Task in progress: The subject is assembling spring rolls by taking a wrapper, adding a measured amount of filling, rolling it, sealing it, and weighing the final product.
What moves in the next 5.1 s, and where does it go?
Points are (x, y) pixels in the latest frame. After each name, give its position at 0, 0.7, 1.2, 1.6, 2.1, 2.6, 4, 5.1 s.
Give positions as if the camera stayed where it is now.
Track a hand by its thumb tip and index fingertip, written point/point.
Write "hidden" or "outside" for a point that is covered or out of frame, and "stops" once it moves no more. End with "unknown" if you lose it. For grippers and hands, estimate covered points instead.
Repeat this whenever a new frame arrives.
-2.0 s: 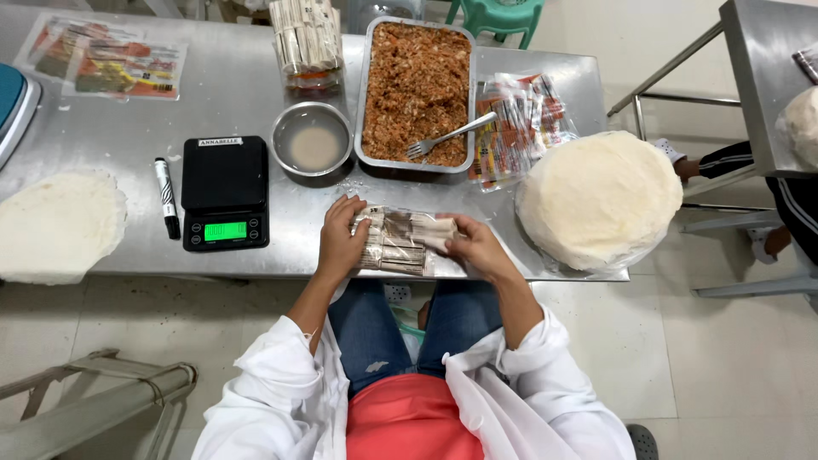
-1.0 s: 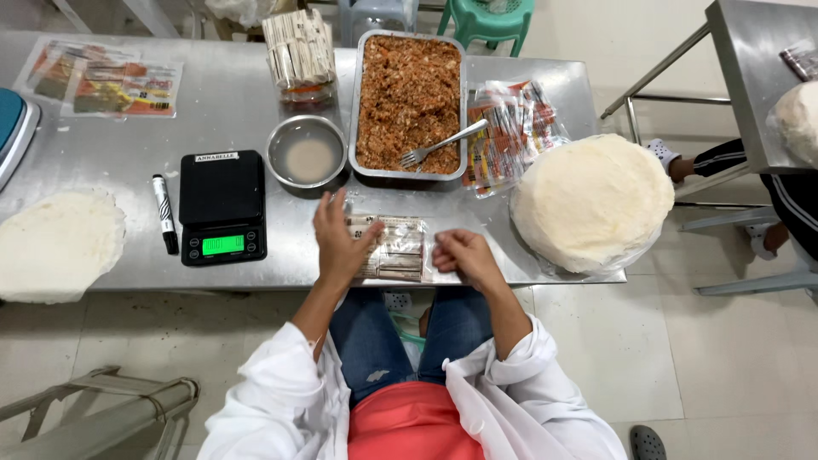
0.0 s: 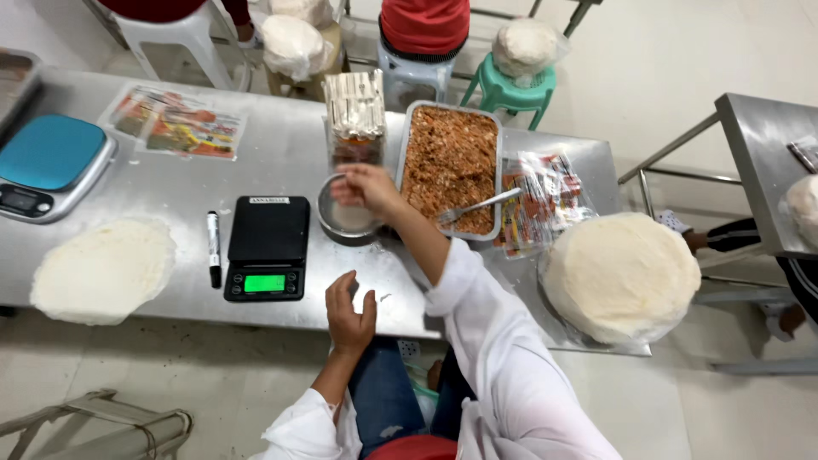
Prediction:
metal fork: (477, 206) (477, 206) (477, 206) (477, 206) (477, 206) (477, 206) (484, 226) (484, 225)
spring roll wrapper: hidden (622, 273) (625, 272) (581, 265) (444, 316) (429, 299) (429, 301) (432, 294)
left hand: (370, 292)/(352, 272) (399, 282)/(375, 261) (549, 433)/(558, 414) (461, 294)/(461, 293) (433, 303)/(431, 291) (414, 305)/(414, 288) (424, 349)/(423, 336) (428, 300)/(421, 296)
right hand: (348, 175)/(339, 168) (399, 456)/(377, 440) (554, 318)/(573, 275) (554, 305)/(553, 285) (464, 305)/(478, 272) (428, 304)/(443, 262) (508, 235)/(504, 232) (495, 225)/(489, 225)

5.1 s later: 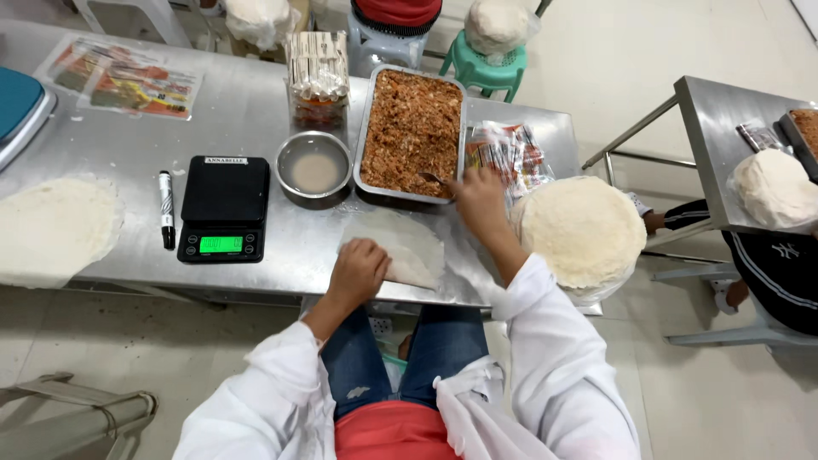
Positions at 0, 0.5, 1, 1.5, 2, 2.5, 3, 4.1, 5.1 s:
spring roll wrapper: (394, 253) (390, 249) (387, 249) (402, 254) (389, 255) (389, 258) (386, 254) (351, 256) (363, 255)
left hand: (390, 259)/(383, 256) (372, 278)/(368, 273) (350, 269)/(347, 265) (381, 270)/(388, 257) (382, 285)/(378, 281) (384, 278)/(373, 276) (382, 272)/(377, 266) (351, 270)/(354, 260) (374, 291)/(360, 249)
right hand: (457, 187)/(451, 186) (383, 287)/(380, 279) (381, 272)/(377, 267) (423, 286)/(415, 264) (386, 282)/(371, 262) (413, 244)/(418, 213) (394, 267)/(391, 236) (357, 269)/(351, 241) (380, 244)/(360, 235)

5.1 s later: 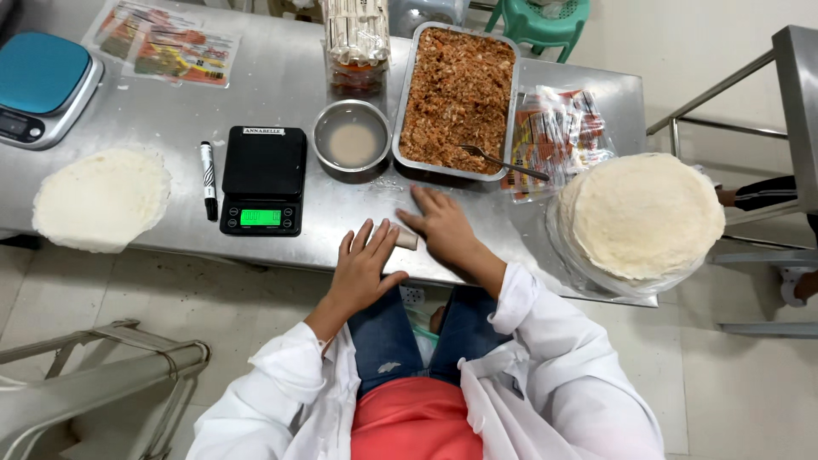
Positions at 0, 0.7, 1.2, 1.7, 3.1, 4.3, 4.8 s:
spring roll wrapper: (400, 238) (402, 244) (249, 147) (241, 152) stops
thin bunch of spring roll wrappers: hidden hidden (644, 213) (646, 211) (445, 295) (461, 283) (448, 246)
left hand: (411, 273)/(397, 229) (399, 248)/(396, 235) (255, 156)/(238, 158) (339, 195)/(288, 149) (408, 228)/(421, 233) (456, 239)/(459, 252) (394, 232)/(399, 222)
right hand: (418, 223)/(397, 214) (410, 250)/(407, 226) (458, 263)/(486, 222) (565, 228)/(616, 201) (484, 267)/(494, 243) (460, 239)/(457, 258) (426, 253)/(430, 236)

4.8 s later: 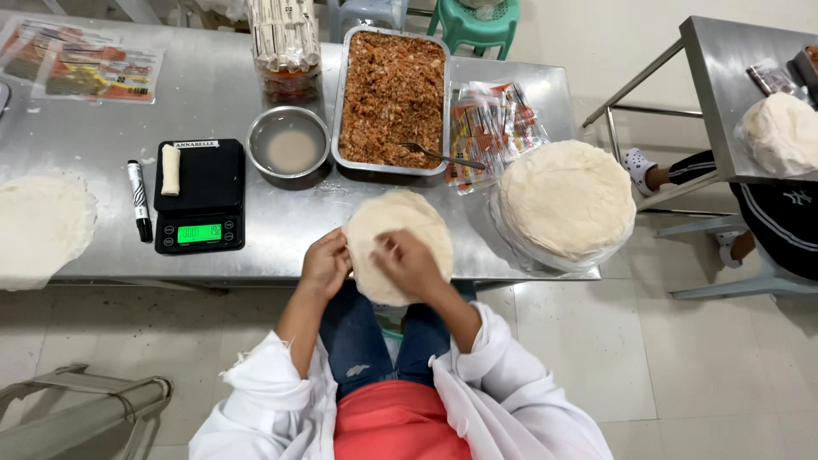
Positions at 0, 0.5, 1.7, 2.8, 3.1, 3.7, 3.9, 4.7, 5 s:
thin bunch of spring roll wrappers: (399, 245) (401, 241) (403, 253) (393, 244) (382, 236) (383, 234) (384, 240) (390, 238) (383, 247)
round spring roll wrapper: hidden hidden (436, 237) (583, 202) stops
left hand: (344, 237)/(350, 227) (371, 266)/(370, 257) (385, 258)/(386, 251) (358, 254)/(364, 240) (355, 189)/(370, 176) (375, 301)/(375, 295) (365, 293)/(367, 289) (375, 269)/(377, 265) (358, 271)/(362, 265)
right hand: (375, 254)/(378, 237) (372, 277)/(381, 268) (444, 237)/(445, 243) (458, 228)/(470, 203) (404, 233)/(410, 222) (389, 279)/(389, 264) (370, 307)/(373, 285) (382, 263)/(382, 260) (403, 254)/(398, 269)

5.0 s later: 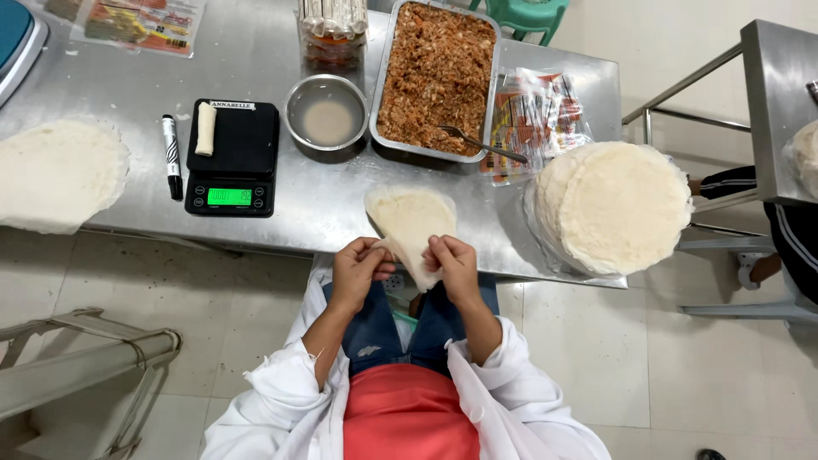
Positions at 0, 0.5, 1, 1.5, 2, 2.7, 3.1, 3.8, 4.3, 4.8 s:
thin bunch of spring roll wrappers: (410, 229) (410, 226) (406, 224) (410, 220) (414, 221) (414, 226) (409, 225) (401, 219) (421, 202) (409, 210)
round spring roll wrapper: hidden hidden hidden hidden hidden hidden hidden (482, 232) (625, 204) (639, 219)
left hand: (383, 250)/(386, 245) (408, 271)/(390, 250) (398, 257)/(396, 251) (393, 241)/(399, 232) (386, 253)/(395, 222) (388, 243)/(402, 212) (382, 238)/(380, 223) (361, 190)/(366, 197) (376, 190)/(377, 194) (361, 218)/(365, 207)
right hand: (431, 238)/(423, 253) (405, 264)/(400, 265) (396, 264)/(407, 237) (407, 234)/(399, 212) (401, 238)/(401, 209) (421, 217)/(423, 206) (430, 209)/(424, 203) (482, 205)/(479, 215) (634, 183)/(633, 207) (493, 220)/(478, 217)

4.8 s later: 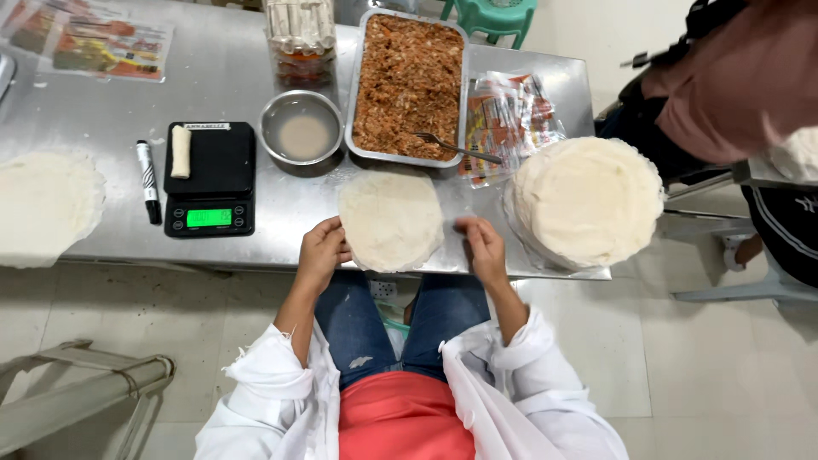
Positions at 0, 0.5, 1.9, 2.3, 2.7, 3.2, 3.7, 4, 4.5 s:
thin bunch of spring roll wrappers: (390, 218) (391, 215) (396, 232) (400, 240) (396, 243) (401, 247) (378, 200) (383, 221) (380, 214)
round spring roll wrapper: hidden hidden hidden hidden hidden (416, 241) (536, 202) (579, 203) (588, 204)
left hand: (342, 230)/(346, 219) (366, 258)/(353, 227) (361, 245)/(371, 235) (372, 251)/(377, 236) (368, 233)/(371, 215) (374, 227)/(380, 227) (327, 199)/(337, 213) (342, 221)/(343, 217) (368, 267)/(359, 242)
right hand: (472, 223)/(458, 221) (377, 259)/(379, 251) (417, 239)/(412, 237) (412, 227)/(411, 222) (422, 230)/(423, 217) (418, 209)/(420, 209) (577, 188)/(572, 189) (569, 183)/(593, 171) (374, 267)/(375, 259)

